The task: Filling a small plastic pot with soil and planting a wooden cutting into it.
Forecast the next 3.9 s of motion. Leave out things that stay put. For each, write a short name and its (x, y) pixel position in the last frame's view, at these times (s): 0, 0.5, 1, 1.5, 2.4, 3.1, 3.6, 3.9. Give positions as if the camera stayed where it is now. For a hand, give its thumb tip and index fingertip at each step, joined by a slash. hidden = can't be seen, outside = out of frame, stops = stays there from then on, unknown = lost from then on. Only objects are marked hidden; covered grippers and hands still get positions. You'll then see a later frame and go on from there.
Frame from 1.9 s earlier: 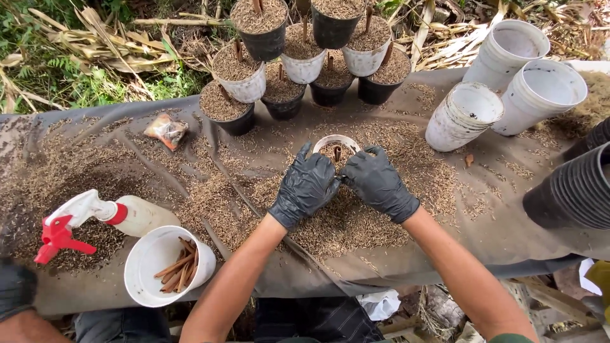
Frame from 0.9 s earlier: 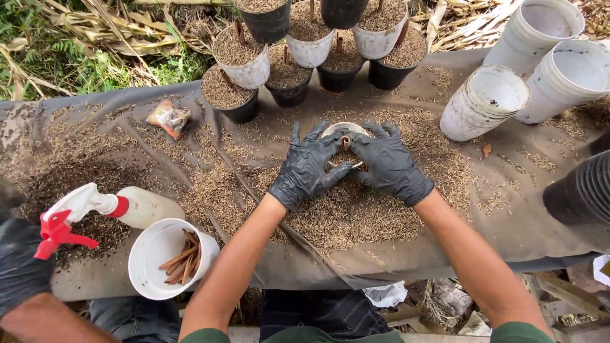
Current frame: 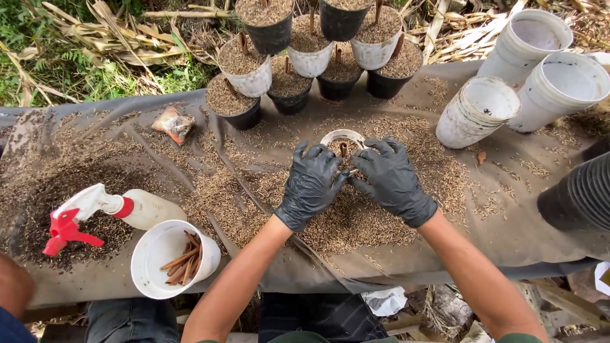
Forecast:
small white plastic pot with a cutting: (343, 152) (343, 152) (343, 152) (343, 152) (345, 153) (357, 147) stops
white plastic cup of wooden cuttings: (174, 259) (174, 259) (174, 259) (174, 259) (174, 259) (174, 259) (238, 209) (275, 180)
right hand: (352, 183)/(353, 161) (351, 182)/(350, 163) (350, 180)/(348, 164) (350, 183)/(354, 168) (356, 177)/(356, 160) (363, 168)/(366, 154) (375, 163)/(384, 141) (344, 198)/(347, 169)

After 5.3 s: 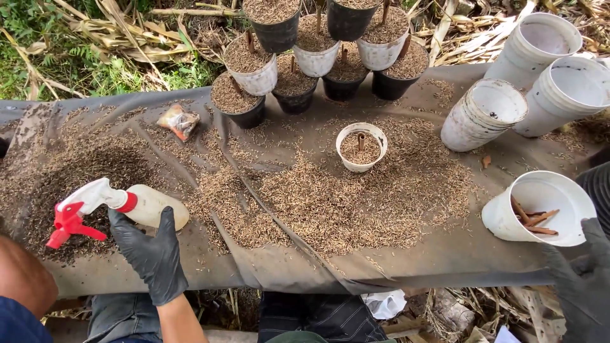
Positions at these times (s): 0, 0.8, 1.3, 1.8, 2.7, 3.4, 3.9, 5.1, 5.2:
white spray bottle with red trigger: (132, 203) (137, 189) (425, 228) (493, 250) (496, 229) stops
left hand: (168, 207)/(115, 197) (193, 189)/(131, 180) (426, 264)/(424, 206) (388, 278)/(381, 220) (187, 247)/(168, 233) (287, 236)/(265, 201) (309, 242)/(291, 206) (307, 243)/(286, 208) (304, 241)/(284, 210)
right hand: (546, 244)/(585, 217) (463, 251)/(473, 228) (462, 240)/(503, 173) (515, 230)/(530, 223) (502, 222)/(560, 195) (382, 215)/(390, 188) (395, 208)/(405, 183) (384, 211)/(395, 182) (384, 211)/(394, 183)

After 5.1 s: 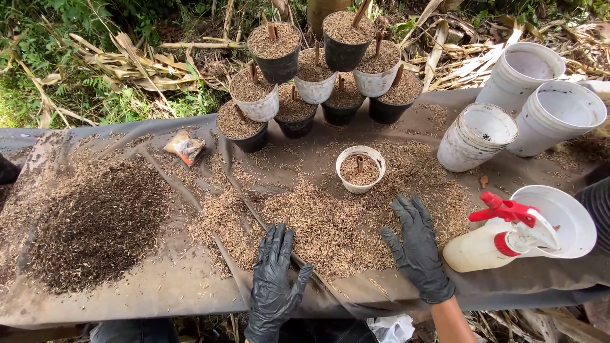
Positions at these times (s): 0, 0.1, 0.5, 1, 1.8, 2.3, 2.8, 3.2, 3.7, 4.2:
left hand: (309, 262)/(287, 228) (305, 261)/(285, 229) (223, 269)/(207, 248) (204, 279)/(175, 256) (335, 239)/(305, 200) (216, 210)/(152, 195) (119, 200)/(103, 212) (201, 169)/(209, 170) (306, 196)/(278, 159) (106, 183)/(80, 186)
right hand: (384, 229)/(393, 201) (384, 229)/(393, 202) (381, 230)/(392, 202) (385, 229)/(393, 200) (377, 235)/(383, 205) (377, 236)/(381, 206) (375, 236)/(378, 208) stops

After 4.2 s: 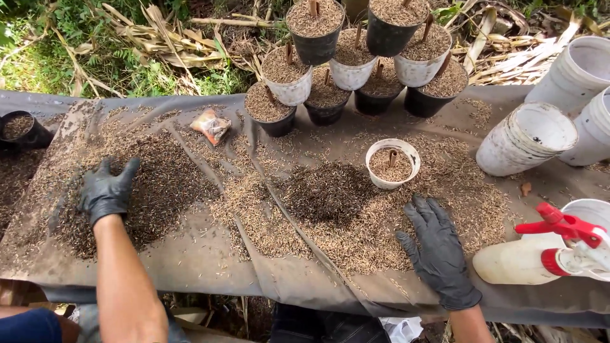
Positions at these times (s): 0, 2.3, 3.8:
left hand: (137, 155)/(111, 156) (92, 178)/(89, 152) (257, 165)/(255, 141)
right hand: (399, 235)/(406, 204) (398, 234)/(406, 204) (314, 223)/(317, 178)

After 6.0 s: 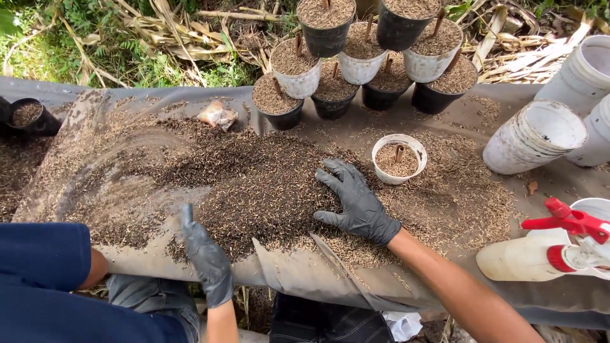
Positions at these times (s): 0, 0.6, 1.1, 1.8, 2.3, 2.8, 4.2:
small orange and clear plastic packet: (217, 115) (217, 115) (217, 115) (217, 115) (217, 115) (217, 115) (235, 107)
left hand: (181, 216)/(187, 204) (263, 178)/(282, 162) (268, 158)/(275, 137) (207, 140)/(221, 130) (304, 159)/(315, 147) (188, 108)/(188, 104) (235, 123)/(249, 127)

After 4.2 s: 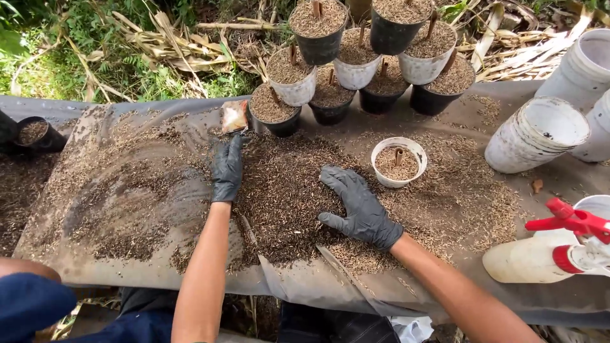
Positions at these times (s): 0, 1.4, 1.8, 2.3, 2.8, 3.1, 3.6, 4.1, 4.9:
left hand: (235, 133)/(249, 136) (302, 182)/(296, 156) (312, 192)/(315, 168) (314, 194)/(315, 169) (350, 201)/(328, 153) (396, 199)/(383, 139) (414, 186)/(393, 123) (403, 183)/(395, 128) (389, 189)/(379, 143)
right hand: (316, 217)/(318, 179) (311, 216)/(310, 178) (321, 194)/(323, 182) (328, 149)/(329, 140) (387, 120)/(393, 108) (399, 119)/(404, 108) (413, 131)/(415, 113) (393, 185)/(401, 150) (391, 201)/(398, 170)

